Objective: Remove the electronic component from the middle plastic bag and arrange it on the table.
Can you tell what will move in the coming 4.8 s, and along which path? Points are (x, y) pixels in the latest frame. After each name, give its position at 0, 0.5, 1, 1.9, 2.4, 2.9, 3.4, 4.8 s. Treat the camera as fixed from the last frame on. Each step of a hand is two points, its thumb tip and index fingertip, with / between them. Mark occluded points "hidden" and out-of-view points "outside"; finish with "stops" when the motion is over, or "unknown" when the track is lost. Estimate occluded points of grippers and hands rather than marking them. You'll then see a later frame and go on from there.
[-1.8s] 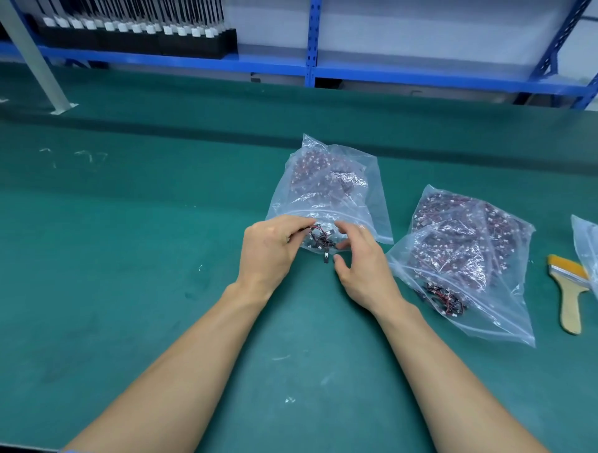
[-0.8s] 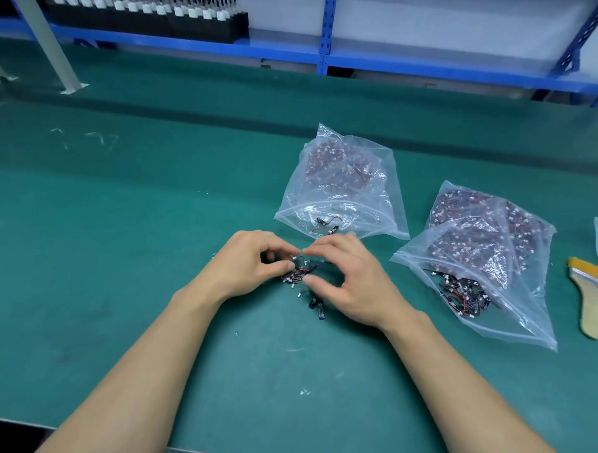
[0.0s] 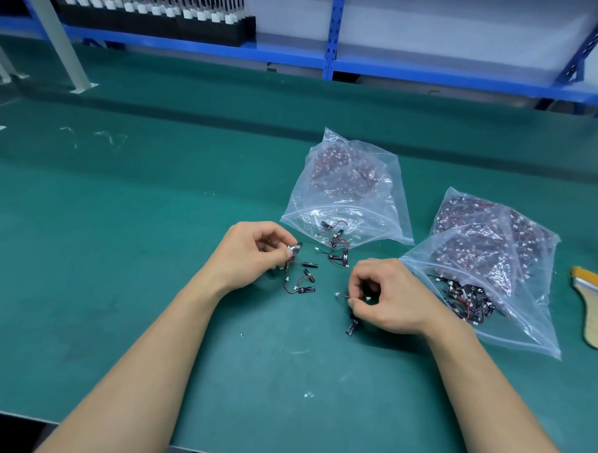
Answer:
bunch of small wired components: (299, 274) (301, 278) (310, 308) (309, 322) stops
left hand: (286, 254)/(292, 249) (297, 259)/(299, 249) (300, 272)/(307, 264) (288, 241)/(290, 235) (301, 252)/(311, 245) (289, 266)/(292, 260) (280, 258)/(274, 260) (304, 277)/(310, 272)
right hand: (351, 302)/(361, 302) (303, 296)/(305, 259) (312, 321)/(317, 309) (318, 305)/(321, 305) (321, 280)/(324, 280) (304, 279)/(305, 271) (315, 284)/(312, 281) (338, 254)/(344, 268)

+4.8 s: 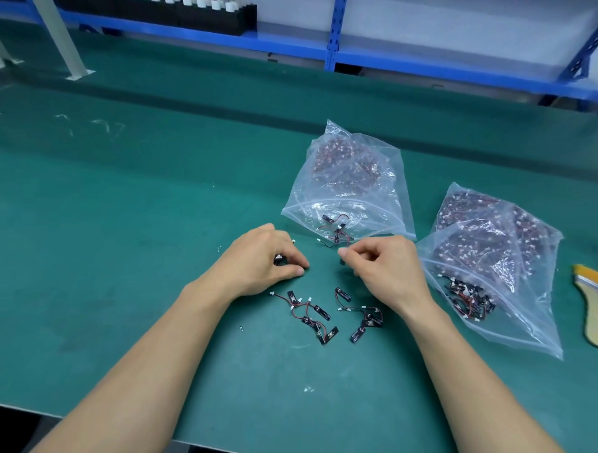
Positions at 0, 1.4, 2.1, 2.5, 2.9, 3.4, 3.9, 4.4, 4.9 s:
bunch of small wired components: (309, 316) (309, 316) (309, 316) (309, 316) (309, 316) (309, 316) (335, 344) (347, 357) (363, 374)
small black board with red wire: hidden (297, 254) (297, 268) stops
left hand: (305, 271)/(311, 266) (299, 276)/(304, 277) (294, 256)/(299, 255) (289, 249)/(294, 248) (289, 248)/(294, 248) (288, 243)/(295, 244) (290, 244)/(296, 244) (292, 247)/(297, 246) (304, 306)/(287, 296)
right hand: (340, 248)/(345, 263) (348, 236)/(353, 243) (345, 231)/(349, 243) (345, 240)/(341, 246) (373, 257)/(374, 268) (316, 294)/(345, 289) (317, 340)/(316, 329) (289, 315)/(287, 296) (315, 322)/(315, 316)

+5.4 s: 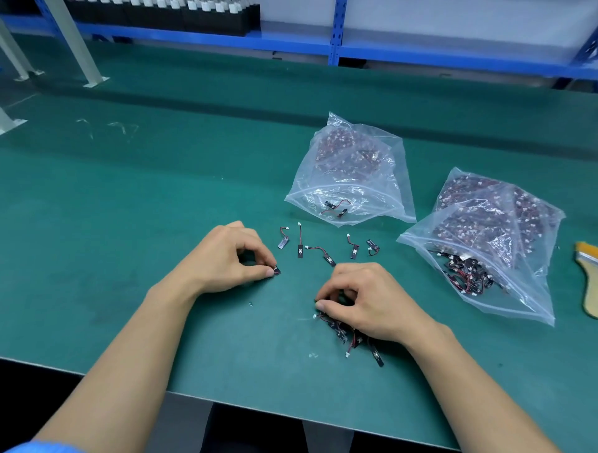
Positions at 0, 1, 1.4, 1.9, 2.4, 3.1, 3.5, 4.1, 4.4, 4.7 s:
small black board with red wire: hidden hidden (330, 309) (340, 307) (341, 301) (348, 294) stops
small black board with red wire: hidden hidden hidden hidden hidden hidden hidden hidden (350, 315) (368, 281)
left hand: (275, 273)/(277, 268) (303, 282)/(293, 287) (294, 262)/(286, 269) (319, 281)/(306, 275) (315, 281)/(315, 265) (334, 303)/(337, 297) (327, 295)/(332, 281) (322, 282)/(327, 281) stops
right hand: (317, 305)/(317, 304) (320, 324)/(324, 308) (331, 317)/(332, 314) (335, 301)/(339, 306) (335, 282)/(337, 296) (349, 273)/(351, 283) (359, 312)/(356, 310) (355, 307)/(354, 306) (358, 309)/(365, 312) (376, 276)/(377, 281)

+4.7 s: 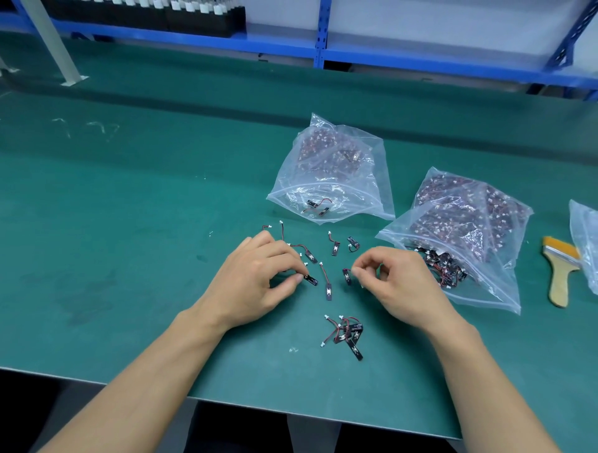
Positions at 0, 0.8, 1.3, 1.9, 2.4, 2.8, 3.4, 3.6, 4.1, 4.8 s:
bunch of small wired components: (345, 333) (334, 333) (333, 331) (353, 203) (339, 171) stops
left hand: (300, 274)/(304, 275) (285, 232)/(290, 232) (265, 193)/(270, 193) (262, 197)/(268, 196) (264, 199)/(270, 198) (261, 199)/(266, 199) (269, 234)/(267, 233) (266, 221)/(264, 226) (259, 209)/(259, 217) (260, 202)/(260, 214)
right hand: (355, 271)/(356, 276) (331, 337)/(339, 333) (346, 336)/(349, 334) (351, 206)/(356, 204) (361, 169)/(352, 150) (366, 206)/(370, 201) (353, 227)/(357, 230) (361, 217)/(361, 221) (370, 213)/(370, 218) (369, 214)/(370, 221)

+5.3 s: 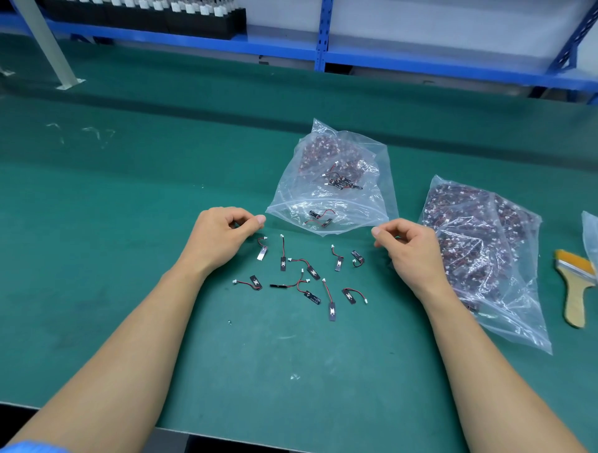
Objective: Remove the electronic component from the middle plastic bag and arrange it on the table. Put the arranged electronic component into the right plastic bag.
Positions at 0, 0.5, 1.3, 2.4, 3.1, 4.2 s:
handful of black wired components: (306, 277) (306, 277) (306, 277) (333, 272) (339, 268) (468, 282)
left hand: (262, 215)/(260, 227) (263, 218)/(262, 226) (302, 280)/(293, 233) (361, 291)/(350, 267) (352, 274)/(347, 269) (466, 289)/(465, 253)
right hand: (374, 228)/(375, 237) (372, 228)/(374, 237) (367, 233)/(369, 241) (366, 234)/(368, 250) (450, 313)/(452, 253) (473, 248)/(465, 249)

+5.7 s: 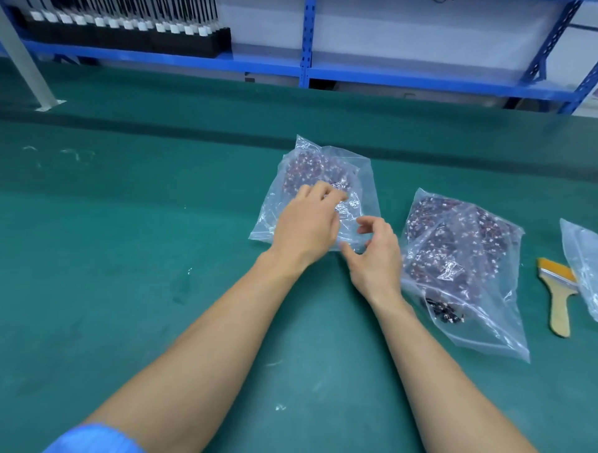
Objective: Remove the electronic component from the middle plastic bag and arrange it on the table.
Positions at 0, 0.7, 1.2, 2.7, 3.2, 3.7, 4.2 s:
left hand: (334, 211)/(344, 194) (316, 246)/(324, 248) (281, 279)/(290, 265) (299, 285)/(303, 276) (294, 288)/(303, 280) (286, 292)/(282, 289) (283, 288)/(286, 283)
right hand: (341, 243)/(358, 222) (340, 248)/(354, 227) (339, 253)/(334, 242) (310, 281)/(305, 267) (310, 281)/(303, 279) (316, 279)/(312, 279) (326, 265)/(323, 274)

